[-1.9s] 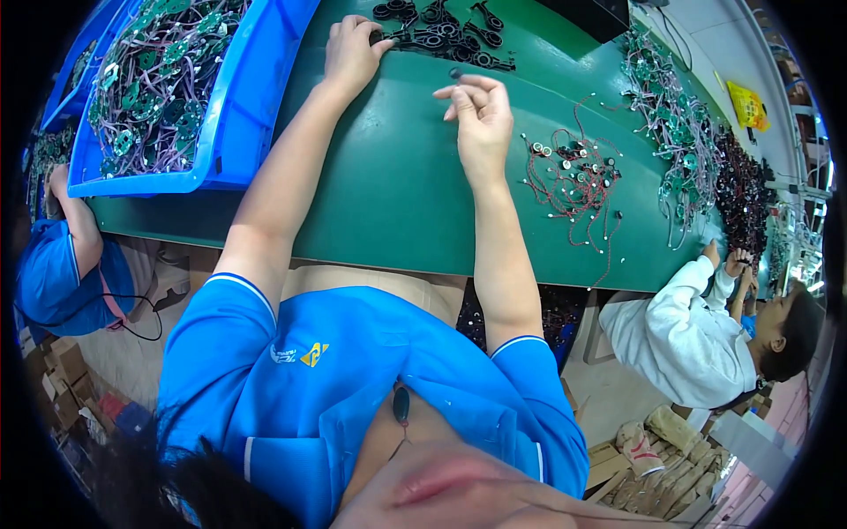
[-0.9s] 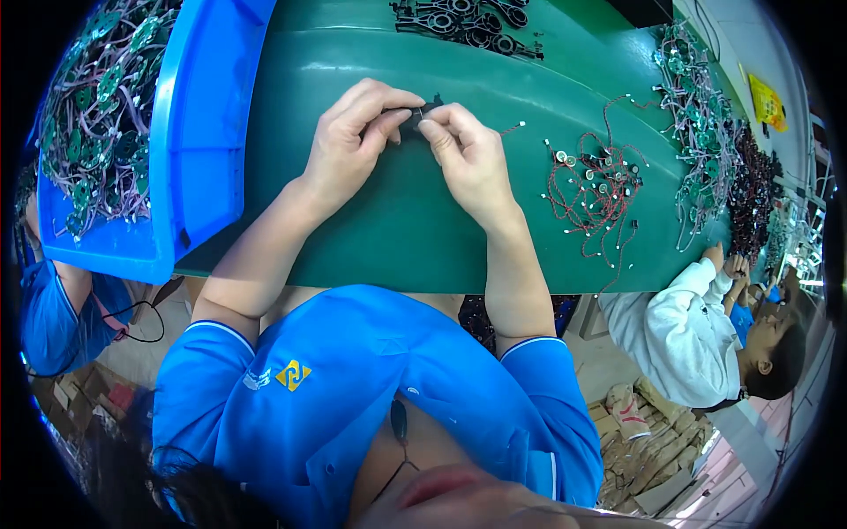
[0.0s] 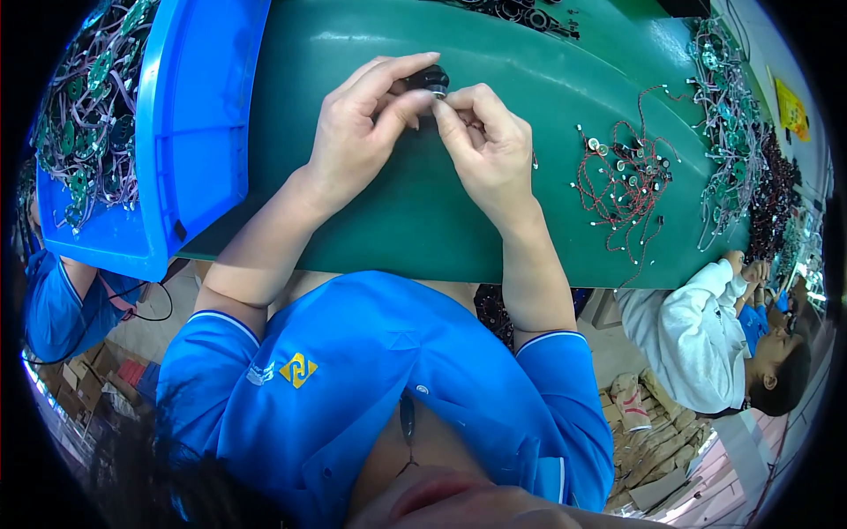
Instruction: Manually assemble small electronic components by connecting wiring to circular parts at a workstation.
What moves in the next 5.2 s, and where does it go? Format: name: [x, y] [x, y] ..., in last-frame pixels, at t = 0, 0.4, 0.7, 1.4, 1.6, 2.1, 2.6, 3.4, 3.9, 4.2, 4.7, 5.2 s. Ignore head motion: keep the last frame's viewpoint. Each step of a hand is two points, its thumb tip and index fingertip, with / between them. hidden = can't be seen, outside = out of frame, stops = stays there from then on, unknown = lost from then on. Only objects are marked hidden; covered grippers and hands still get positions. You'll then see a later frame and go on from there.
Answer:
black plastic ring housing: [427, 82] [427, 90] [420, 86] [414, 85] [422, 76] [597, 278] hidden hidden hidden hidden hidden hidden
small round component with red wire: [438, 94] [431, 97] [424, 93] [418, 89] [426, 80] [601, 276] hidden hidden hidden hidden hidden hidden
left hand: [423, 101]/[439, 68] [425, 109]/[437, 75] [419, 107]/[425, 75] [418, 97]/[418, 79] [422, 87]/[424, 66] [412, 7]/outside outside [421, 91]/[436, 59] [422, 95]/[429, 61] [429, 100]/[433, 64] [427, 96]/[431, 67] [422, 92]/[428, 73]
right hand: [439, 118]/[444, 121] [438, 113]/[443, 115] [442, 111]/[451, 113] [436, 110]/[445, 112] [449, 106]/[454, 106] [600, 295]/[603, 292] [615, 176]/[620, 171] [446, 97]/[451, 84] [442, 100]/[437, 89] [446, 107]/[444, 95] [441, 104]/[442, 102] [438, 106]/[442, 107]

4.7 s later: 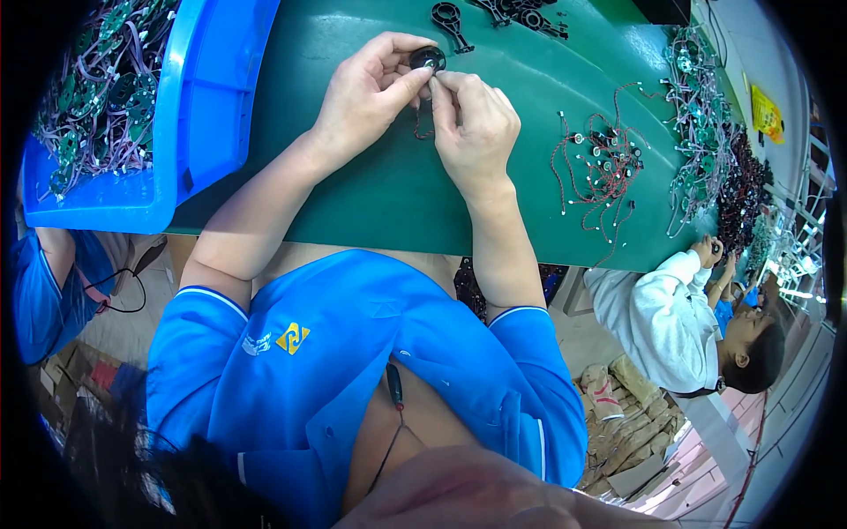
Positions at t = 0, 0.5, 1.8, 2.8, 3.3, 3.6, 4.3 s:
black plastic ring housing: [427, 60] [424, 62] [544, 243] hidden hidden hidden hidden
small round component with red wire: [431, 65] [427, 67] [546, 245] hidden hidden hidden hidden
black plastic ring housing: [447, 17] [447, 17] [441, 12] [408, 68] [411, 57] [405, 57] [407, 50]
small round component with red wire: hidden hidden hidden [572, 123] [425, 52] [458, 44] [419, 61]
left hand: [427, 77]/[433, 51] [422, 73]/[428, 56] [440, 13]/outside [416, 67]/[425, 55] [397, 67]/[413, 43] [396, 58]/[412, 37] [407, 62]/[422, 35]
right hand: [439, 85]/[441, 83] [435, 87]/[440, 87] [555, 257]/[556, 253] [559, 121]/[566, 113] [421, 64]/[420, 56] [445, 62]/[447, 63] [413, 73]/[419, 73]

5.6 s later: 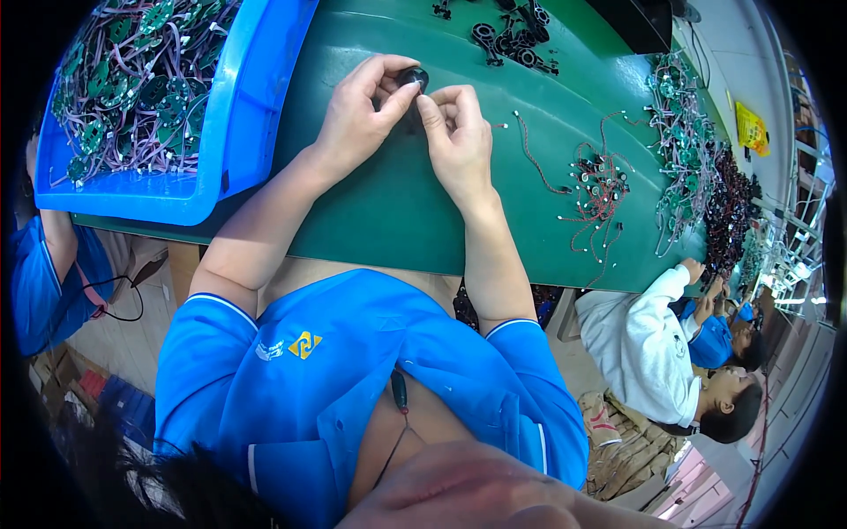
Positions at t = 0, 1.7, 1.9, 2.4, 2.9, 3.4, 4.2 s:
black plastic ring housing: [413, 79] [422, 86] [423, 84] [416, 81] [398, 75] [392, 76] hidden
small round component with red wire: [420, 83] [426, 94] [430, 92] [421, 87] [401, 84] [399, 76] hidden
left hand: [412, 92]/[419, 65] [411, 92]/[420, 75] [414, 94]/[423, 77] [412, 89]/[418, 71] [403, 89]/[413, 71] [388, 74]/[393, 61] [506, 170]/[527, 162]
right hand: [421, 106]/[424, 106] [427, 101]/[428, 107] [428, 102]/[429, 106] [428, 103]/[431, 104] [408, 107]/[414, 101] [403, 100]/[411, 87] [589, 229]/[598, 223]

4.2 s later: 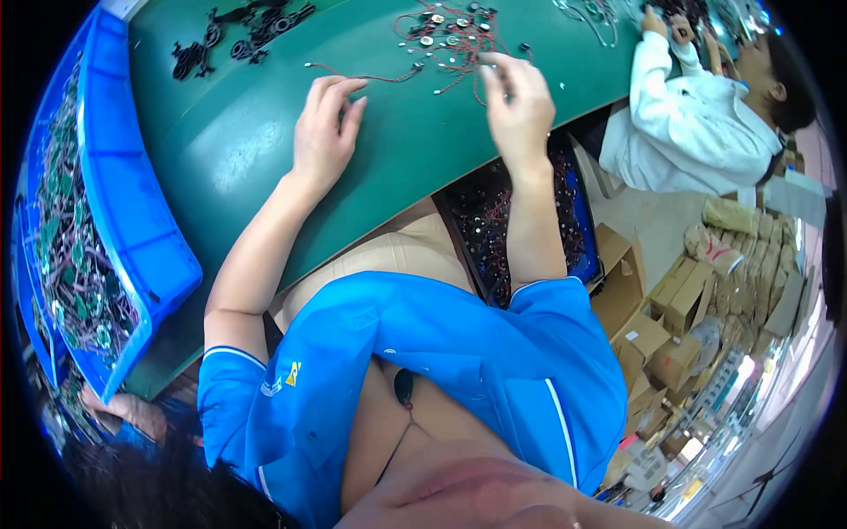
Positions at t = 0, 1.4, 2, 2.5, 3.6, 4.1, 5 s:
black plastic ring housing: hidden [231, 73] [236, 126] [229, 132] [230, 126] stops
small round component with red wire: [417, 67] [290, 62] [226, 120] [237, 99] [239, 122] [236, 124] [231, 128]
left hand: [355, 107]/[358, 85] [237, 62]/[228, 53] [239, 133]/[232, 114] [238, 131]/[230, 111] [230, 131]/[226, 115] [240, 130]/[230, 113] [231, 133]/[228, 116]
right hand: [480, 77]/[484, 65] [303, 43]/[291, 50] [247, 111]/[230, 106] [258, 115]/[249, 104] [255, 123]/[256, 119] [250, 129]/[252, 131] [242, 131]/[249, 136]

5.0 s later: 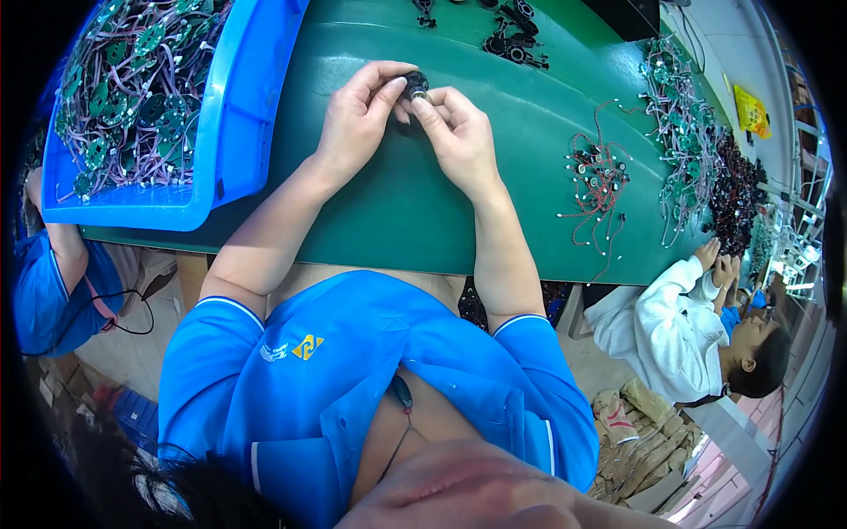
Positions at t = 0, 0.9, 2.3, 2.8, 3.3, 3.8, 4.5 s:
black plastic ring housing: [414, 83] [415, 90] [446, 124] [494, 163] hidden hidden hidden
small round component with red wire: [418, 94] [416, 98] [448, 130] [495, 167] hidden hidden hidden
black plastic ring housing: hidden hidden hidden hidden hidden outside [402, 86]
left hand: [402, 91]/[414, 74] [400, 95]/[415, 81] [444, 134]/[452, 121] [491, 160]/[495, 144] outside outside [400, 91]/[407, 69]
right hand: [417, 103]/[415, 110] [417, 110]/[419, 120] [456, 142]/[460, 150] [497, 185]/[497, 192] [590, 314]/[589, 314] [603, 179]/[603, 178] [588, 154]/[595, 157]

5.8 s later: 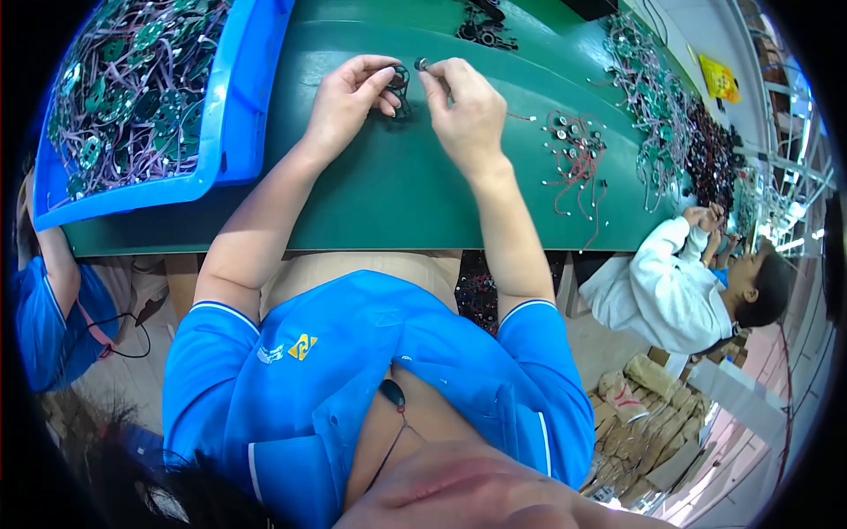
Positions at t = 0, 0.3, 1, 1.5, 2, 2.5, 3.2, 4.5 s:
black plastic ring housing: [396, 79] [387, 67] [386, 71] [391, 69] [386, 70] [389, 71] [388, 70] [378, 67]
small round component with red wire: [422, 63] [406, 59] [401, 71] [398, 75] [394, 77] [395, 76] [392, 75] [383, 72]
left hand: [388, 73]/[399, 63] [379, 68]/[395, 57] [382, 81]/[392, 61] [386, 78]/[393, 59] [391, 82]/[394, 63] [388, 81]/[393, 66] [378, 71]/[391, 57] [383, 72]/[383, 55]
right hand: [427, 72]/[433, 72] [402, 75]/[407, 75] [404, 84]/[405, 82] [404, 87]/[403, 85] [400, 86]/[403, 85] [401, 89]/[405, 86] [399, 89]/[401, 88] [390, 88]/[400, 88]

